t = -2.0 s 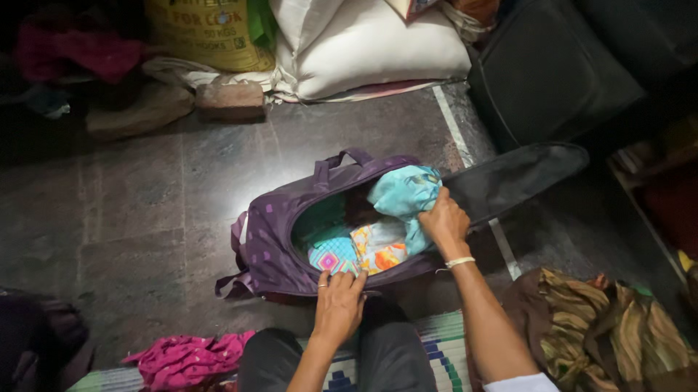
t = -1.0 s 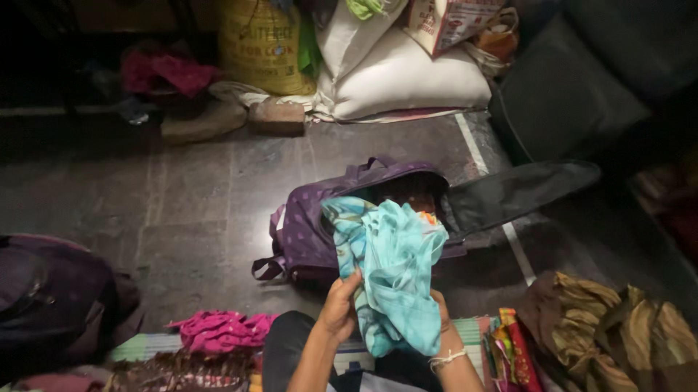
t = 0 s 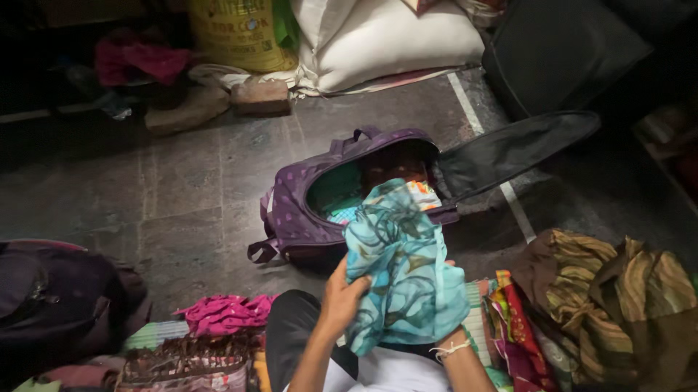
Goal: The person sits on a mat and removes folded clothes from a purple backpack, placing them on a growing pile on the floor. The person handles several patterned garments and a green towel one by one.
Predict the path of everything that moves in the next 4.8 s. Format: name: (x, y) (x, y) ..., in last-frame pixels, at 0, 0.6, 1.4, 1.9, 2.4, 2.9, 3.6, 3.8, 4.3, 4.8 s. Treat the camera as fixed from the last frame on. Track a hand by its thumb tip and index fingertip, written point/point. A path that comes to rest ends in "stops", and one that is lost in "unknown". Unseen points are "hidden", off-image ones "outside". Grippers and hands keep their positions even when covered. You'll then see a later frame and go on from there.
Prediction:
teal swirl-patterned cloth: (400, 272) (345, 301) outside outside outside outside outside stops
left hand: (367, 278)/(363, 250) (314, 311)/(314, 286) outside outside outside outside outside outside outside outside
right hand: (425, 274)/(406, 264) (383, 296)/(372, 283) (151, 382)/(118, 386) outside outside outside outside outside outside outside

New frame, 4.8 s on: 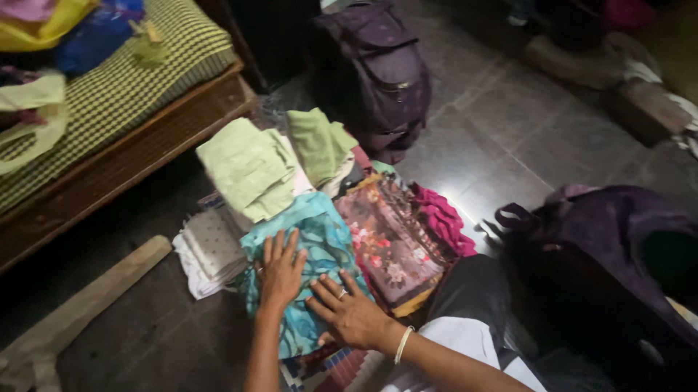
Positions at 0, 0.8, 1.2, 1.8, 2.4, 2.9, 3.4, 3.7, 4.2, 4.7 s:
pale blue cloth with orange and yellow print: (685, 314) (685, 314) (685, 314) (685, 314) (685, 314) (685, 314) (685, 314) (685, 314) (675, 340) (663, 342)
left hand: (305, 254)/(296, 231) (327, 247)/(312, 219) (410, 250)/(407, 229) (528, 293)/(527, 276) (599, 356)/(602, 333) (648, 357)/(676, 328) (620, 350)/(651, 333) stops
right hand: (320, 342)/(309, 297) (327, 319)/(328, 275) (390, 289)/(390, 257) (496, 310)/(507, 285) (635, 347)/(646, 341) (655, 357)/(690, 348) (664, 356)/(680, 352) (693, 345)/outside (661, 347)/(677, 307) (640, 338)/(663, 322)

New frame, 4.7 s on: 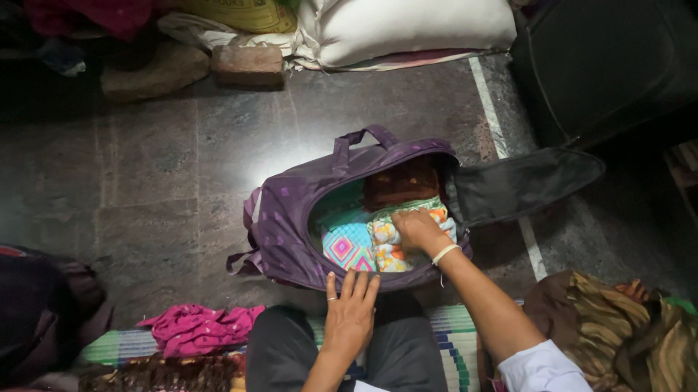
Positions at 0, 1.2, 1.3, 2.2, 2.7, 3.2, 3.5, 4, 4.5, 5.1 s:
pale blue cloth with orange and yellow print: (406, 237) (406, 244) (407, 243) (384, 221) (391, 252) (387, 331) (378, 346) (378, 374) (376, 368) (368, 347)
left hand: (373, 309)/(375, 276) (371, 310)/(375, 277) (371, 309)/(374, 277) (365, 310)/(375, 277) (355, 282)/(337, 253) (353, 310)/(350, 280) (341, 324)/(370, 309) (355, 345)/(386, 333) (374, 387)/(353, 339) (276, 342)/(311, 312)
right hand: (395, 248)/(395, 221) (399, 259)/(401, 240) (402, 260)/(402, 240) (401, 235)/(398, 207) (407, 250)/(399, 222) (396, 310)/(389, 297) (408, 345)/(390, 315) (413, 350)/(392, 331) (423, 355)/(417, 318) (434, 346)/(428, 309)

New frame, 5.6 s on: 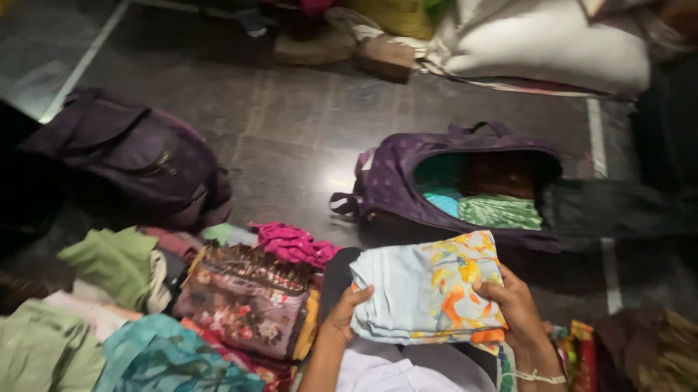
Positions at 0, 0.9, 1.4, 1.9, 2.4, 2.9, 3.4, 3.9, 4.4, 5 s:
pale blue cloth with orange and yellow print: (428, 292) (364, 323) (362, 326) (363, 324) (320, 322) (256, 340) outside outside outside outside
left hand: (373, 288)/(381, 272) (320, 339)/(318, 311) (322, 336)/(316, 310) (328, 342)/(309, 307) (283, 344)/(261, 317) (217, 369)/(197, 349) outside/(62, 381) outside/(88, 369) (97, 386)/(58, 371) (154, 361)/(121, 352)
right hand: (476, 284)/(472, 262) (413, 305)/(411, 289) (409, 315)/(409, 296) (404, 309)/(402, 293) (368, 306)/(367, 288) (318, 325)/(310, 305) outside outside outside (258, 385)/(260, 370)

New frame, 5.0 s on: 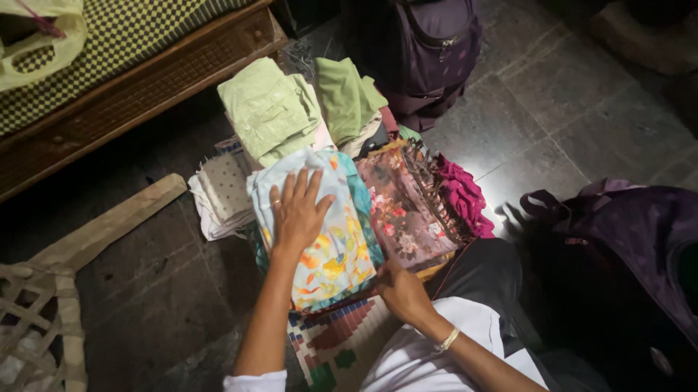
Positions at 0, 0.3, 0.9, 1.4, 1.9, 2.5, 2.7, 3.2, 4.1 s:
green leaf-patterned cloth: outside outside outside outside outside outside outside outside (668, 366)
left hand: (332, 198)/(318, 170) (330, 200)/(317, 173) (332, 201)/(320, 173) (386, 204)/(377, 167) (557, 307)/(561, 282) (621, 380)/(634, 362) (653, 382)/(672, 371) (656, 363)/(692, 350) (640, 358)/(684, 348)
right hand: (377, 284)/(383, 275) (381, 282)/(383, 270) (394, 282)/(395, 267) (434, 277)/(435, 264) (520, 311)/(521, 299) outside (685, 380)/outside (689, 380)/outside (646, 343)/(648, 336)

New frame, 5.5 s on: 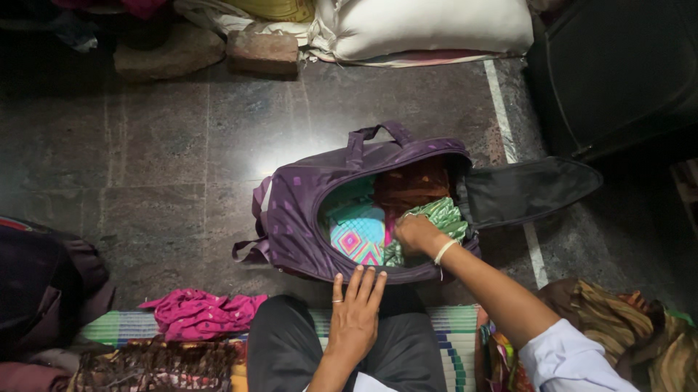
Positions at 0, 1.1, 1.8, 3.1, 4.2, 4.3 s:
green leaf-patterned cloth: (425, 230) (407, 237) (399, 271) (350, 385) (336, 381) (335, 380)
left hand: (373, 307)/(381, 273) (374, 313)/(380, 276) (384, 318)/(349, 253) outside/(317, 357) (289, 373)/(298, 344) (285, 370)/(300, 347)
right hand: (405, 242)/(404, 236) (424, 218)/(410, 211) (432, 254)/(426, 231) (421, 362)/(363, 345) outside/(353, 374) outside/(354, 373)

